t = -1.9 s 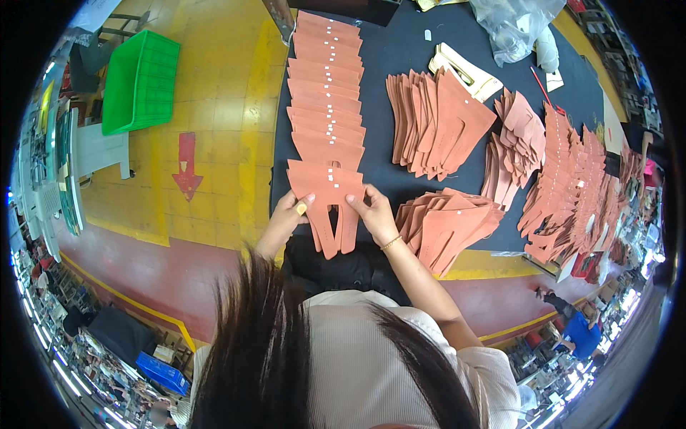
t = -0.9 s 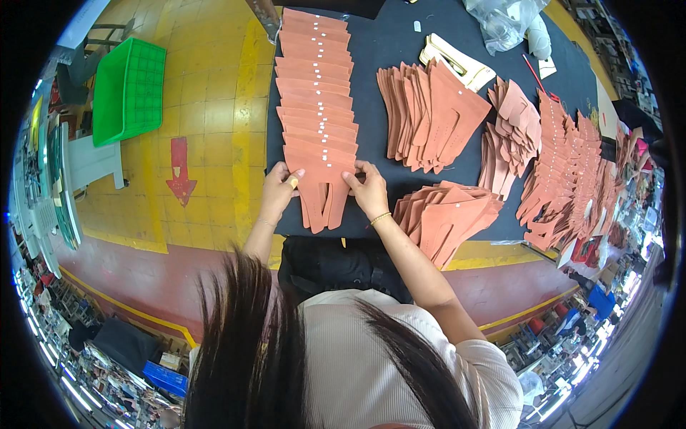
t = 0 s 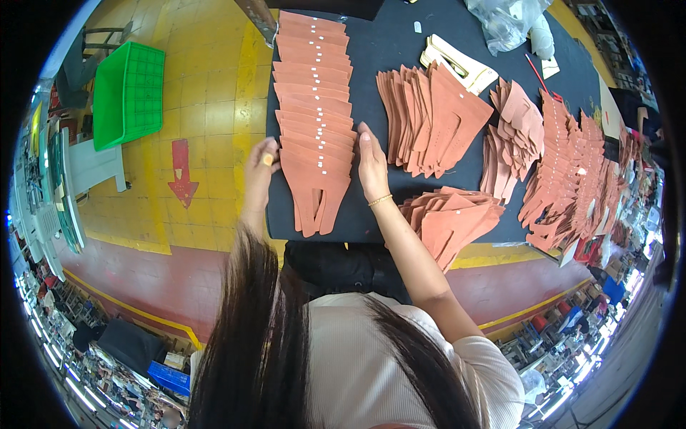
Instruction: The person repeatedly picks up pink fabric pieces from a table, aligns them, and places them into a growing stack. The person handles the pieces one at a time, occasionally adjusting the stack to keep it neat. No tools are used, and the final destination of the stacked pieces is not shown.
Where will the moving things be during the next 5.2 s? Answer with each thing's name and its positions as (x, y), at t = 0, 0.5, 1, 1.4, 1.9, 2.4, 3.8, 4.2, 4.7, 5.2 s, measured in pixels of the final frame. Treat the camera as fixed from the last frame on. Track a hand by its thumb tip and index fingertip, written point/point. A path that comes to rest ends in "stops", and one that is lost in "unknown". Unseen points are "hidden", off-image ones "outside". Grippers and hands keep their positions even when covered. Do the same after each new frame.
bunch of pink fabric pieces: (459, 116) (459, 116) (459, 116) (459, 116) (452, 113) (455, 114) (441, 132) stops
left hand: (271, 142)/(274, 139) (279, 109)/(280, 102) (278, 113)/(275, 103) (278, 106)/(280, 102) (264, 113)/(267, 109) (239, 112)/(243, 104) (422, 127)/(417, 129) (419, 118)/(412, 127) stops
right hand: (366, 134)/(362, 125) (349, 137)/(353, 122) (346, 140)/(353, 123) (457, 116)/(455, 103) (466, 123)/(470, 105) (468, 122)/(475, 112) (466, 133)/(465, 126) (469, 126)/(469, 120) stops

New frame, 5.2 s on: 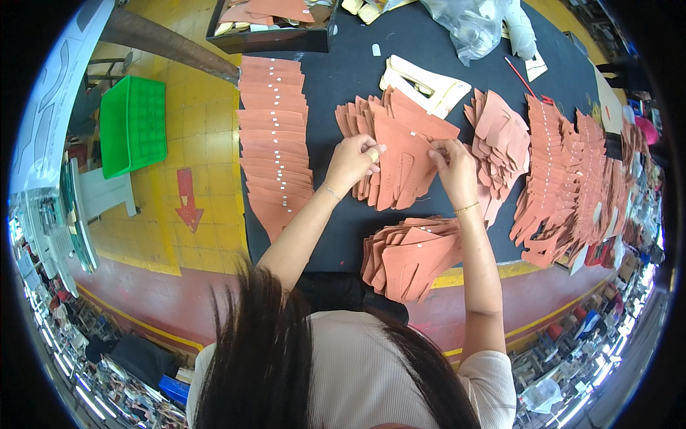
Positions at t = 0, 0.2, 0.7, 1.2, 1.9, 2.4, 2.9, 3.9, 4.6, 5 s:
bunch of pink fabric pieces: (405, 156) (407, 153) (417, 141) (410, 146) (418, 144) (415, 171) (417, 155) (282, 260) (282, 239) (279, 243)
left hand: (382, 147)/(377, 154) (382, 142)/(377, 148) (396, 128)/(388, 137) (400, 137)/(390, 126) (404, 126)/(386, 127) (388, 161)/(383, 153) (402, 145)/(389, 141) (277, 257)/(282, 248) (280, 230)/(276, 220) (266, 216)/(268, 212)
right hand: (432, 152)/(435, 148) (435, 149)/(439, 144) (443, 133)/(449, 123) (438, 159)/(440, 153) (438, 134)/(446, 126) (438, 177)/(444, 174) (435, 146)/(446, 133) (318, 251)/(330, 247) (311, 223)/(323, 216) (306, 216)/(306, 204)

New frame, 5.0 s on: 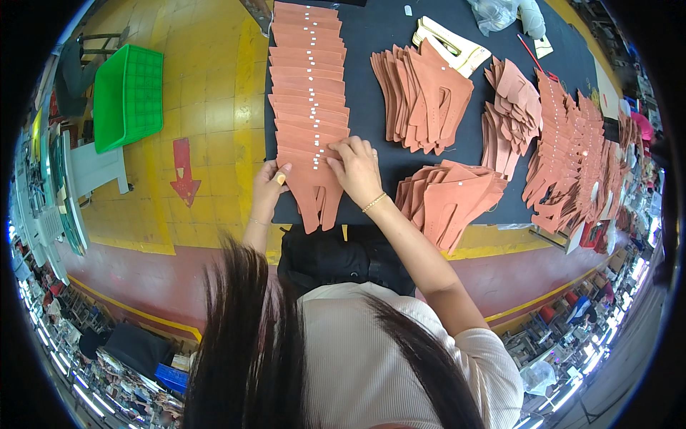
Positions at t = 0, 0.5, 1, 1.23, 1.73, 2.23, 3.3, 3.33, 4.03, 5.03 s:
bunch of pink fabric pieces: (314, 180) (312, 182) (347, 161) stops
bunch of pink fabric pieces: (444, 89) (444, 89) (436, 89) (434, 88) (432, 89) (431, 92) (433, 96) (434, 96) (437, 95) (427, 114)
left hand: (288, 164)/(288, 161) (288, 168)/(288, 163) (259, 155)/(244, 144) (296, 128)/(278, 109) (417, 95)/(401, 80) (411, 112)/(397, 114) (419, 66)/(409, 64) (420, 64)/(410, 64) (423, 83)/(411, 68) (415, 101)/(403, 84)
right hand: (334, 161)/(335, 149) (325, 156)/(324, 147) (454, 88)/(452, 81) (453, 84)/(456, 76) (449, 82)/(455, 81) (446, 86)/(450, 84) (457, 89)/(461, 80) (457, 88)/(461, 79) (465, 108)/(468, 103) (458, 116)/(463, 112)

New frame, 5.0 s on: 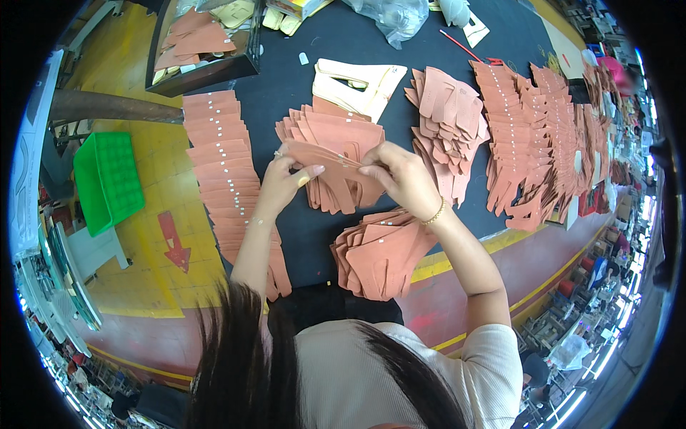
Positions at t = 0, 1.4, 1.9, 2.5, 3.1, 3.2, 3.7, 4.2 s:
bunch of pink fabric pieces: (337, 174) (341, 155) (342, 153) (342, 189) (343, 164) (343, 164) (337, 174) (338, 168)
left hand: (323, 164)/(312, 145) (320, 147)/(314, 151) (320, 142)/(305, 145) (315, 175)/(309, 161) (323, 148)/(305, 143) (323, 147)/(306, 144) (319, 168)/(313, 168) (316, 158)/(305, 157)
right hand: (366, 168)/(371, 162) (357, 136)/(362, 125) (358, 133)/(360, 119) (360, 182)/(361, 163) (355, 153)/(370, 136) (355, 153)/(370, 137) (356, 163)/(365, 148) (359, 147)/(368, 133)

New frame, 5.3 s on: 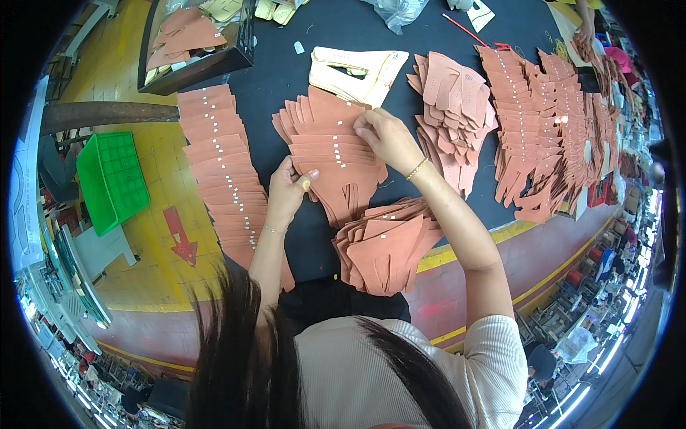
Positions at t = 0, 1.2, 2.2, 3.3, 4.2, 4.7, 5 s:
bunch of pink fabric pieces: (338, 172) (336, 175) (343, 175) (269, 275) (296, 289) stops
bunch of pink fabric pieces: hidden hidden hidden (352, 136) (347, 134) (349, 167) (346, 144)
left hand: (316, 171)/(310, 158) (305, 162)/(310, 153) (330, 172)/(321, 155) (258, 266)/(246, 249) (262, 231)/(253, 216) (331, 161)/(310, 141) (328, 148)/(310, 141)
right hand: (361, 132)/(361, 126) (349, 158)/(349, 153) (367, 146)/(367, 133) (288, 255)/(296, 243) (362, 126)/(360, 112) (372, 153)/(368, 149) (372, 132)/(377, 116)

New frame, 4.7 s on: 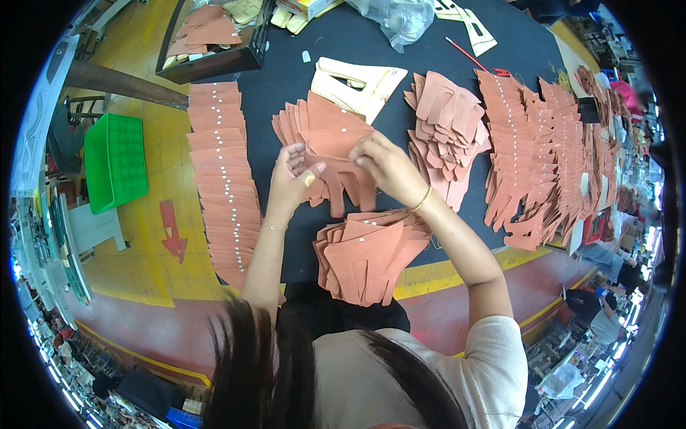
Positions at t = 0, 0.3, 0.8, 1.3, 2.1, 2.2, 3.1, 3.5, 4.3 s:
bunch of pink fabric pieces: (338, 172) (338, 151) (338, 153) (335, 138) (335, 143) (335, 143) (324, 150) (325, 151) (322, 155)
left hand: (322, 165)/(305, 144) (321, 153)/(304, 144) (319, 146)/(312, 144) (324, 112)/(315, 108) (317, 136)/(303, 132) (315, 133)/(299, 124) (309, 132)/(298, 130) (307, 136)/(297, 136) (303, 143)/(294, 138)
right hand: (360, 159)/(357, 155) (364, 142)/(371, 127) (368, 160)/(381, 152) (358, 139)/(371, 136) (359, 139)/(369, 137) (359, 140)/(371, 137) (352, 146)/(361, 139) stops

